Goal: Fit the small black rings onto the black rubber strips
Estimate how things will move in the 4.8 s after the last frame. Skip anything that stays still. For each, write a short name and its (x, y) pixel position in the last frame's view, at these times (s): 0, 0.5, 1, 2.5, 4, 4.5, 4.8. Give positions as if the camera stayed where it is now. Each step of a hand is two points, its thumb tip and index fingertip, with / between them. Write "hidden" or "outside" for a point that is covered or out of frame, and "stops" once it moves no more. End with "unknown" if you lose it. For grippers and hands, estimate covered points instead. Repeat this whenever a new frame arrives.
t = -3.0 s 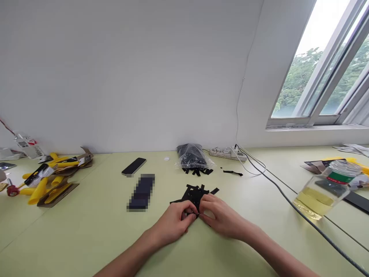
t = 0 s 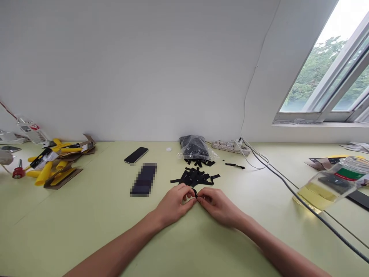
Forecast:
black rubber strip: (195, 194) (196, 199) (195, 199) (204, 210) (198, 213) stops
black rubber strip: hidden hidden hidden (201, 180) (195, 197) (194, 198) (197, 198)
left hand: (195, 199)/(195, 198) (195, 202)/(200, 206) (193, 200)/(198, 207) (195, 198)/(192, 197) (193, 197)/(197, 201) (192, 197)/(191, 208) (193, 197)/(198, 197)
right hand: (200, 197)/(200, 204) (200, 201)/(203, 210) (200, 201)/(202, 209) (204, 181)/(200, 181) (198, 196)/(197, 203) (197, 197)/(195, 204) (200, 195)/(200, 203)

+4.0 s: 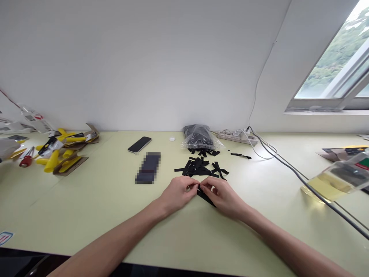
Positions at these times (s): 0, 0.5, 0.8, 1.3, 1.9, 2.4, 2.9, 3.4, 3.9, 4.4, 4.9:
black rubber strip: (199, 185) (199, 186) (202, 186) (200, 188) (211, 189) (211, 189) hidden hidden hidden hidden hidden
black rubber strip: hidden hidden hidden hidden (214, 166) (221, 165) (200, 187) (199, 183) (200, 185) (199, 183) (200, 190)
left hand: (197, 186)/(202, 189) (196, 185)/(195, 196) (197, 185)/(202, 185) (198, 190)/(195, 192) (201, 189)/(202, 182) (200, 187)/(201, 181) (201, 185)/(203, 186) (196, 181)/(197, 180) (197, 186)/(201, 191) (199, 187)/(200, 182) (199, 189)/(194, 192)
right hand: (203, 184)/(201, 191) (202, 185)/(200, 192) (204, 184)/(205, 192) (204, 188)/(209, 197) (216, 171)/(212, 172) (224, 164)/(223, 166) (202, 184)/(203, 190) (204, 184)/(203, 192) (202, 186)/(200, 194) (206, 185)/(207, 195) (202, 190)/(214, 198)

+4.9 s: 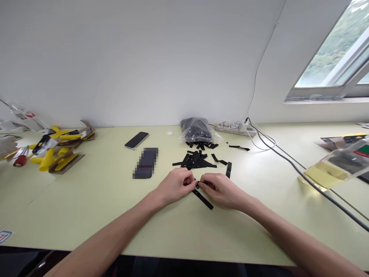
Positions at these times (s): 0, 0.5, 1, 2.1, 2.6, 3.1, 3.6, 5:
black rubber strip: (198, 183) (201, 190) (201, 190) hidden hidden hidden hidden hidden
black rubber strip: hidden (189, 165) (202, 168) (199, 180) (198, 183) (200, 180) (199, 183) (205, 193)
left hand: (197, 182)/(192, 185) (190, 168)/(193, 166) (196, 173)/(200, 167) (197, 183)/(201, 185) (196, 182)/(192, 193) (200, 184)/(196, 179) (198, 183)/(200, 179) (192, 171)/(196, 169)
right hand: (200, 182)/(212, 191) (199, 179)/(208, 187) (204, 171)/(202, 171) (202, 184)/(212, 191) (202, 184)/(212, 192) (207, 184)/(216, 189) (204, 185)/(212, 191) (202, 170)/(203, 183)

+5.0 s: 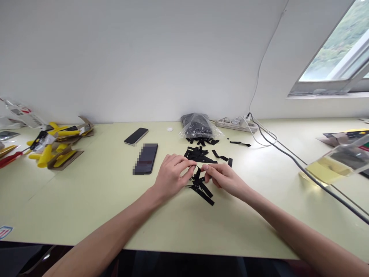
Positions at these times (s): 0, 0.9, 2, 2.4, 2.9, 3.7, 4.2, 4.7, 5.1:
black rubber strip: (198, 168) (200, 169) (199, 174) (200, 179) (199, 181) (203, 188) (204, 189) hidden hidden
black rubber strip: hidden hidden hidden hidden hidden (185, 161) (183, 156) (200, 166) (202, 173)
left hand: (193, 167)/(196, 165) (198, 174)/(201, 172) (198, 179)/(195, 179) (197, 180)/(191, 183) (197, 182)/(190, 186) (184, 162)/(185, 161) (179, 161)/(183, 158) (196, 171)/(197, 170) (200, 176)/(206, 173)
right hand: (203, 166)/(204, 179) (201, 173)/(203, 182) (207, 181)/(217, 185) (204, 181)/(216, 187) (206, 183)/(216, 187) (198, 179)/(219, 186) (198, 179)/(215, 186) (203, 167)/(203, 182) (200, 174)/(202, 185)

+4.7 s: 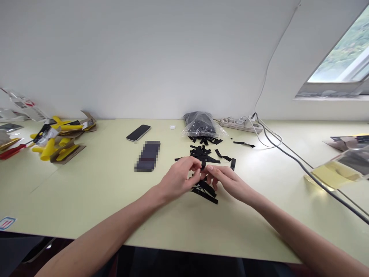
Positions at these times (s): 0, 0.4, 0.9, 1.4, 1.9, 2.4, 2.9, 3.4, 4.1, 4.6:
black rubber strip: (203, 165) (205, 172) (204, 174) (202, 176) (202, 174) (201, 175) (200, 175) (206, 175) stops
black rubber strip: (233, 165) (233, 165) (233, 165) (233, 165) (233, 165) (233, 165) (233, 165) (233, 165) (225, 175) (219, 172)
left hand: (199, 170)/(200, 170) (203, 176)/(210, 172) (201, 175)/(207, 174) (199, 178)/(204, 177) (202, 173)/(204, 172) (199, 175)/(195, 185) (202, 180)/(204, 168) (202, 179)/(196, 183) (203, 175)/(202, 173) (203, 176)/(203, 174)
right hand: (207, 166)/(206, 181) (203, 173)/(205, 184) (204, 176)/(211, 187) (205, 178)/(212, 188) (204, 176)/(212, 185) (204, 178)/(209, 188) (207, 180)/(216, 188) (205, 181)/(218, 189) (225, 172)/(232, 178) (225, 171)/(224, 176)

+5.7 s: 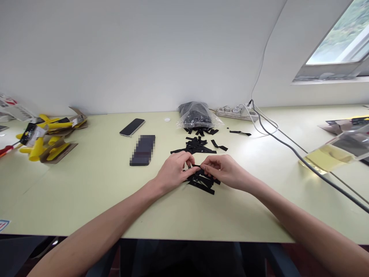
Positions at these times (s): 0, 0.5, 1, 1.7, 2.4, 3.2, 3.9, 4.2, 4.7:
black rubber strip: (178, 151) (178, 151) (178, 151) (178, 151) (180, 151) (195, 163) (199, 166) (199, 167) (203, 166)
left hand: (199, 167)/(193, 166) (196, 169)/(201, 171) (195, 168)/(199, 172) (197, 170)/(190, 175) (179, 152)/(179, 154) (197, 163)/(193, 162) (197, 169)/(202, 169) stops
right hand: (201, 166)/(204, 172) (200, 166)/(203, 174) (199, 169)/(200, 175) (201, 170)/(209, 178) (202, 170)/(219, 174) (202, 168)/(203, 174) (203, 170)/(207, 178) (203, 170)/(209, 178) (206, 168)/(211, 175)

